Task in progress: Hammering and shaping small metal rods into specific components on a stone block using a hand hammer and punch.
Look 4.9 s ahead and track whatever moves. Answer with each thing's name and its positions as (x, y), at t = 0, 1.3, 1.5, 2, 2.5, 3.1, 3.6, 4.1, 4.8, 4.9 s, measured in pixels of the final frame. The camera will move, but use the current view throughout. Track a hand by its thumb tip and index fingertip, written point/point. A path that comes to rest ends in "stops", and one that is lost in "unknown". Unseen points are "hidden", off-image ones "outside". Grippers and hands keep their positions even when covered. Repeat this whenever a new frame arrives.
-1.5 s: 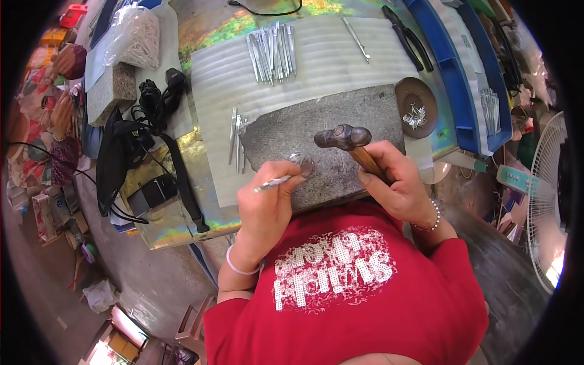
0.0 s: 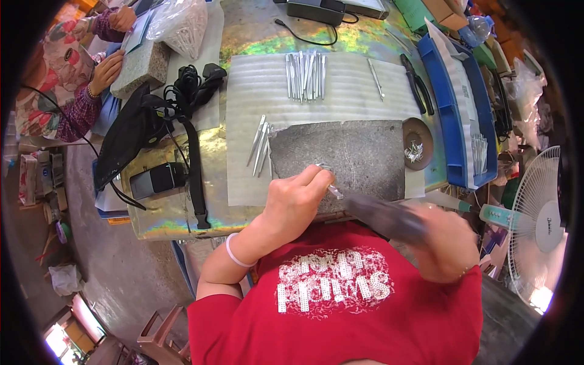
ball-peen hammer with wooden handle: (406, 226) (377, 149) stops
tapered silver metal rod: (332, 189) (274, 149) (276, 144) (284, 152) (330, 166) (349, 180) (350, 186) (339, 198) (351, 216) (353, 217)
pointed silver metal rod: (376, 78) (376, 78) (376, 78) (383, 82) (376, 158) (358, 176) (357, 184) (344, 190) (355, 218) (356, 218)
left hand: (320, 189)/(329, 182) (285, 153)/(294, 152) (296, 154)/(296, 136) (310, 165)/(308, 148) (332, 182)/(336, 168) (340, 195)/(339, 185) (342, 200)/(337, 191) (346, 194)/(343, 192) (371, 207)/(354, 215) (371, 207)/(355, 216)
right hand: (419, 255)/(419, 229) (390, 169)/(389, 142) (393, 152)/(392, 129) (382, 72)/(383, 62) (379, 143)/(372, 132) (348, 188)/(350, 175) (347, 193)/(349, 183) (347, 151)/(354, 162) (369, 170)/(371, 183) (370, 171)/(373, 184)

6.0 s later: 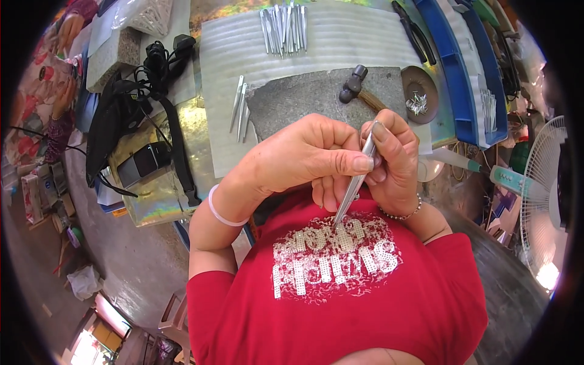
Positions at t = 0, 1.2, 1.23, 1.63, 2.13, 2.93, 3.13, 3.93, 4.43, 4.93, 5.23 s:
tapered silver metal rod: (354, 178) (336, 184) (337, 186) (340, 189) (340, 186) (333, 177) (331, 177) (343, 175) (340, 173) (333, 172) (331, 169)
pointed silver metal rod: (359, 180) (344, 186) (345, 187) (347, 190) (346, 188) (340, 179) (339, 179) (351, 177) (348, 174) (341, 174) (339, 171)
left hand: (370, 156)/(354, 173) (355, 167)/(329, 181) (355, 167)/(330, 182) (355, 165)/(339, 179) (355, 164)/(340, 175) (344, 154)/(332, 168) (341, 153)/(331, 167) (348, 149)/(342, 162) (346, 146)/(339, 160) (339, 145)/(332, 160) (337, 144)/(330, 159)
right hand: (378, 123)/(375, 140) (356, 127)/(355, 139) (354, 129)/(352, 140) (349, 133)/(354, 145) (350, 130)/(353, 142) (338, 123)/(341, 134) (335, 121)/(339, 133) (358, 115)/(358, 128) (355, 112)/(356, 126) (345, 114)/(347, 128) (341, 113)/(344, 127)

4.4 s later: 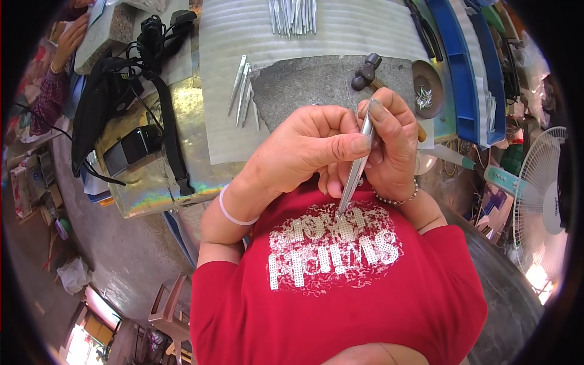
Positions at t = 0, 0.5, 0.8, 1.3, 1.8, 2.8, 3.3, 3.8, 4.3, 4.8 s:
ball-peen hammer with wooden handle: (379, 86) (379, 86) (379, 86) (379, 86) (379, 86) (379, 86) (396, 103) (395, 112) (408, 107) (395, 111)
tapered silver metal rod: (356, 164) (348, 163) (346, 160) (348, 156) (345, 144) (276, 138) (279, 114) (284, 116) stops
pointed silver metal rod: (360, 166) (353, 165) (351, 162) (353, 158) (350, 149) (381, 24) stops
left hand: (366, 136)/(355, 150) (358, 135)/(346, 150) (356, 133)/(344, 149) (351, 127)/(344, 145) (351, 129)/(343, 140) (292, 141)/(281, 131) (307, 126)/(304, 119) (308, 121)/(307, 116) stops
right hand: (375, 101)/(374, 116) (364, 102)/(364, 117) (360, 101)/(361, 116) (355, 100)/(356, 115) (359, 90)/(355, 103) (389, 62)/(393, 47) (396, 122)/(397, 97) (390, 131)/(388, 111) (400, 133)/(390, 98) (388, 135)/(379, 103)

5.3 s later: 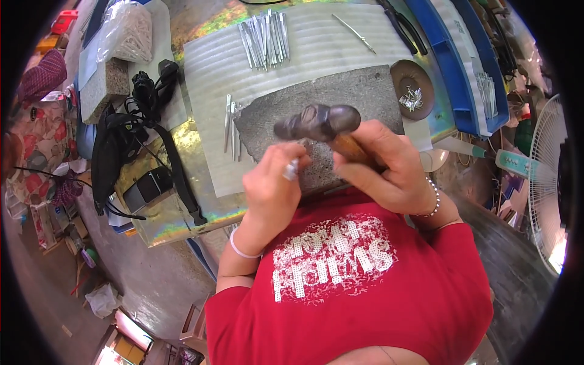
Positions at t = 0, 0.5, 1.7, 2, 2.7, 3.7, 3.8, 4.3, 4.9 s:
ball-peen hammer with wooden handle: (347, 146) (363, 173) (385, 140) (348, 109) (355, 110) stops
tapered silver metal rod: (292, 168) (320, 168) (264, 162) (246, 155) (316, 183) (309, 178) (309, 176) (258, 114) (291, 42)
left hand: (294, 160)/(300, 151) (298, 167)/(307, 158) (290, 165)/(293, 163) (254, 162)/(265, 155) (312, 204)/(310, 194) (314, 190)/(318, 190) (314, 190)/(316, 188) (230, 115)/(242, 100) (296, 25)/(287, 12)
right hand: (341, 173)/(332, 132) (363, 198)/(350, 161) (396, 168)/(384, 126) (358, 132)/(351, 101) (316, 165)/(321, 162) (300, 143)/(305, 147) (303, 139)/(306, 144) (318, 143)/(306, 116) (382, 158)/(379, 145)

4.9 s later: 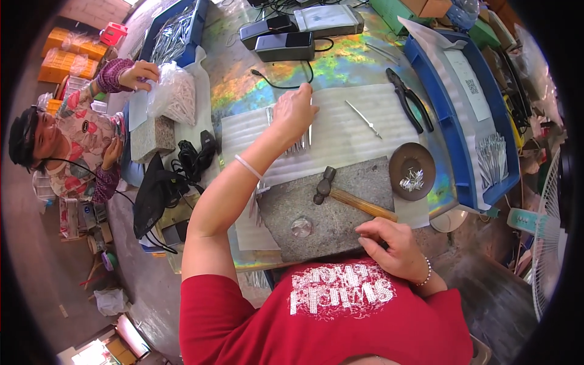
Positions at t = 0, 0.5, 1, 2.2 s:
ball-peen hammer with wooden handle: (351, 200) (349, 199) (357, 206) (403, 156)
tapered silver metal rod: hidden hidden (258, 187) (271, 235)
left hand: (315, 108)/(308, 94) (254, 142)/(250, 131) (252, 196)/(250, 180) (276, 235)/(277, 225)
right hand: (365, 240)/(363, 230) (368, 216)/(367, 194) (368, 222)/(368, 203) (413, 169)/(418, 164)

